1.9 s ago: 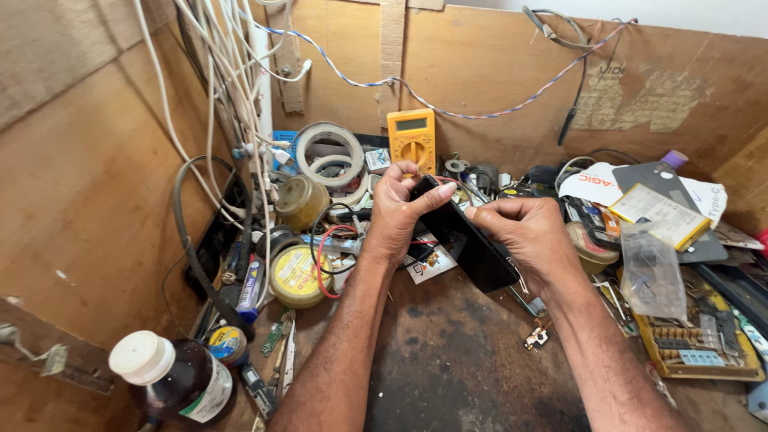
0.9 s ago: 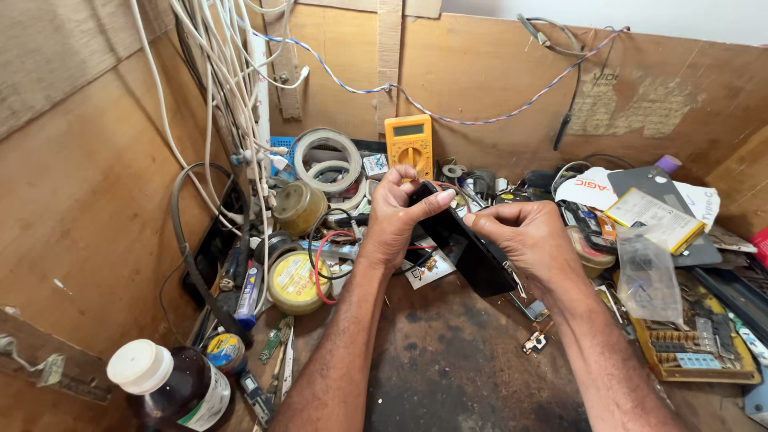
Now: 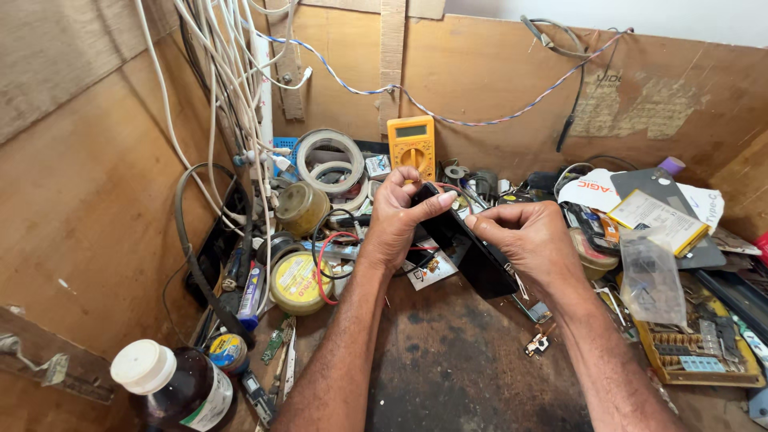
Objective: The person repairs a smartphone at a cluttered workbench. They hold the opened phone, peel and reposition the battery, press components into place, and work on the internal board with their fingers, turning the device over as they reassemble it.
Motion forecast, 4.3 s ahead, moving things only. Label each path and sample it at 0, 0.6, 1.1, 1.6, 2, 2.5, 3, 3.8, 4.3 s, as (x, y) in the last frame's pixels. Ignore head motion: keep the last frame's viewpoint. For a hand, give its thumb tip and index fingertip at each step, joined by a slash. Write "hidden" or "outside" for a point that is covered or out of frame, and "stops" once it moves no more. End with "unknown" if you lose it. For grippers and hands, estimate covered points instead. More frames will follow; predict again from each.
right hand: (470, 222)/(467, 224) (477, 217)/(474, 218) (476, 212)/(475, 213) (473, 217)/(472, 218) (472, 218)/(470, 219) (472, 218)/(471, 219) (473, 217)/(471, 219) (474, 218)/(471, 218) (490, 223)/(483, 222)

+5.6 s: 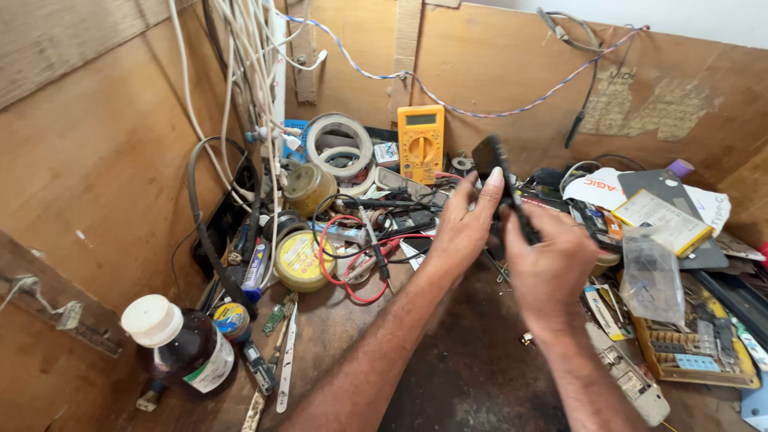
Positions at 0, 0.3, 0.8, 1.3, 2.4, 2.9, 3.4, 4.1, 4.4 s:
opened smartphone with black screen and exposed battery: (504, 192) (475, 210) (459, 196) (456, 193) (461, 216) (491, 251) (488, 253) (487, 253) (480, 246)
left hand: (494, 175)/(481, 172) (446, 181)/(477, 179) (421, 169)/(462, 158) (415, 165)/(458, 152) (462, 216)/(462, 190) (492, 247)/(495, 215) (491, 249)/(495, 217) (490, 249)/(492, 218) (484, 237)/(486, 215)
right hand: (505, 212)/(517, 200) (488, 214)/(500, 202) (530, 201)/(509, 213) (501, 229)/(498, 206) (520, 209)/(507, 214) (527, 216)/(518, 212) (522, 226)/(521, 212) (517, 225)/(518, 214) (527, 220)/(513, 211)

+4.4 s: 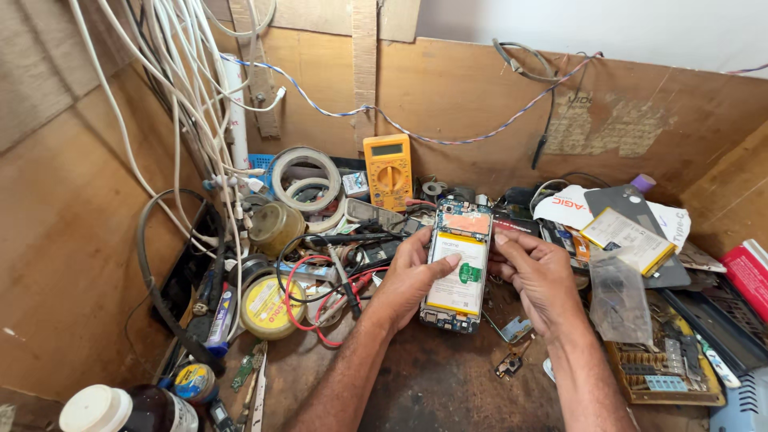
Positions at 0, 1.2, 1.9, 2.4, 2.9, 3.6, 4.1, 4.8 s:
left hand: (460, 259)/(461, 234) (459, 257)/(459, 234) (461, 240)/(455, 226) (461, 240)/(454, 226) (466, 242)/(457, 222) (457, 243)/(450, 227) (458, 239)/(450, 225) (459, 242)/(451, 220)
right hand: (501, 238)/(488, 228) (491, 242)/(491, 233) (480, 242)/(481, 227) (481, 239)/(482, 227) (484, 238)/(487, 227) (479, 239)/(477, 230) (477, 240)/(476, 228) (483, 237)/(480, 225)

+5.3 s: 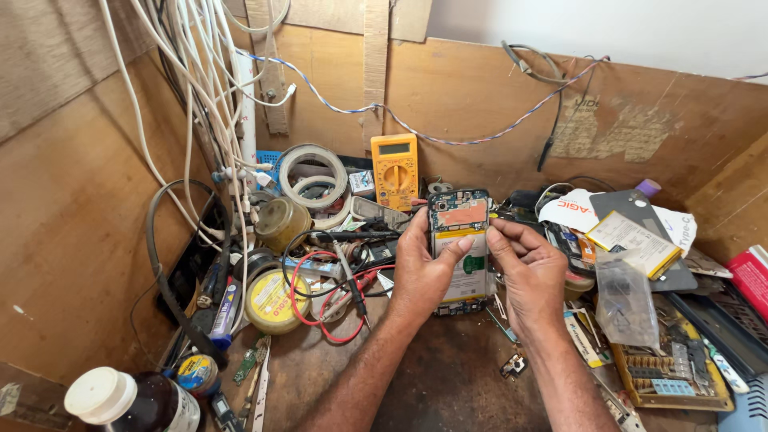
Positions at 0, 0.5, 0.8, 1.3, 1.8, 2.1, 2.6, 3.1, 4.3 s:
left hand: (469, 240)/(461, 213) (454, 232)/(451, 209) (455, 234)/(455, 214) (451, 234)/(450, 215) (449, 235)/(449, 214) (448, 234)/(449, 216) (447, 234)/(448, 218) (447, 234)/(448, 220) (456, 235)/(452, 212)
right hand: (493, 234)/(492, 221) (504, 227)/(487, 220) (494, 234)/(484, 228) (471, 246)/(473, 229) (470, 246)/(472, 228) (468, 248)/(473, 229) (469, 248)/(471, 231) (469, 248)/(472, 233) (475, 249)/(476, 228)

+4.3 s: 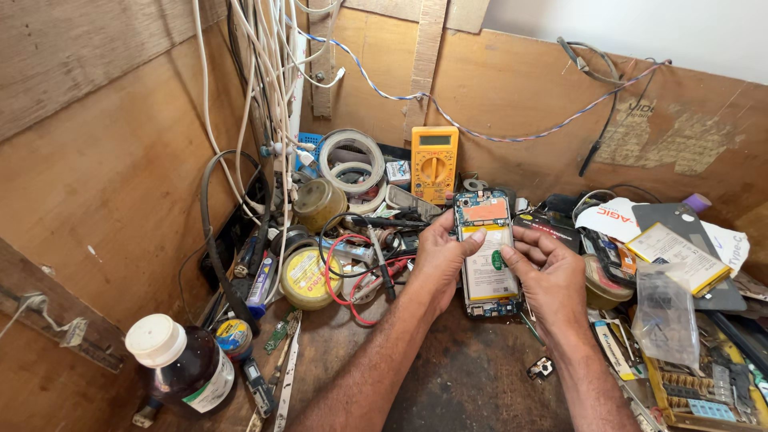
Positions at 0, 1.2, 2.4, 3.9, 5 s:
opened smartphone with black screen and exposed battery: (487, 253) (486, 224) (492, 230) (439, 317) (448, 326)
left hand: (485, 234)/(483, 211) (431, 192)/(473, 187) (473, 213)/(486, 202) (439, 290)/(442, 268) (448, 306)/(453, 277)
right hand: (504, 250)/(506, 229) (469, 261)/(500, 218) (472, 259)/(530, 201) (500, 315)/(504, 310) (521, 310)/(527, 304)

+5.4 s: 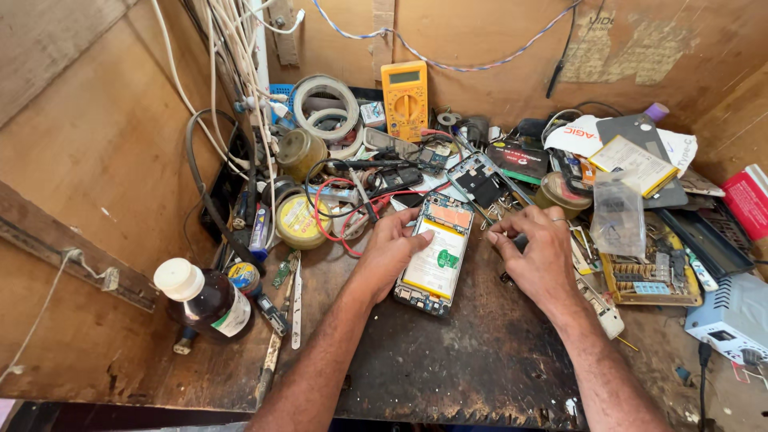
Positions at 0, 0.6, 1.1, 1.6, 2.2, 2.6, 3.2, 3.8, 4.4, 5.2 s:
opened smartphone with black screen and exposed battery: (434, 254) (434, 255) (438, 258) (445, 258) (430, 260) (430, 262) (442, 263) (442, 267) (439, 272) (439, 273)
left hand: (432, 236)/(435, 211) (433, 236)/(438, 217) (438, 236)/(439, 216) (444, 237)/(448, 222) (431, 238)/(434, 221) (431, 238)/(432, 220) (442, 241)/(446, 220) (448, 244)/(460, 226) (450, 245)/(460, 230) (449, 248)/(460, 234)
right hand: (490, 239)/(496, 232) (482, 237)/(487, 234) (500, 221)/(507, 221) (490, 236)/(499, 232) (497, 237)/(501, 232) (485, 246)/(492, 239) (504, 216)/(509, 218) (468, 211)/(474, 210) (458, 220)/(460, 221) (450, 227)/(454, 225)

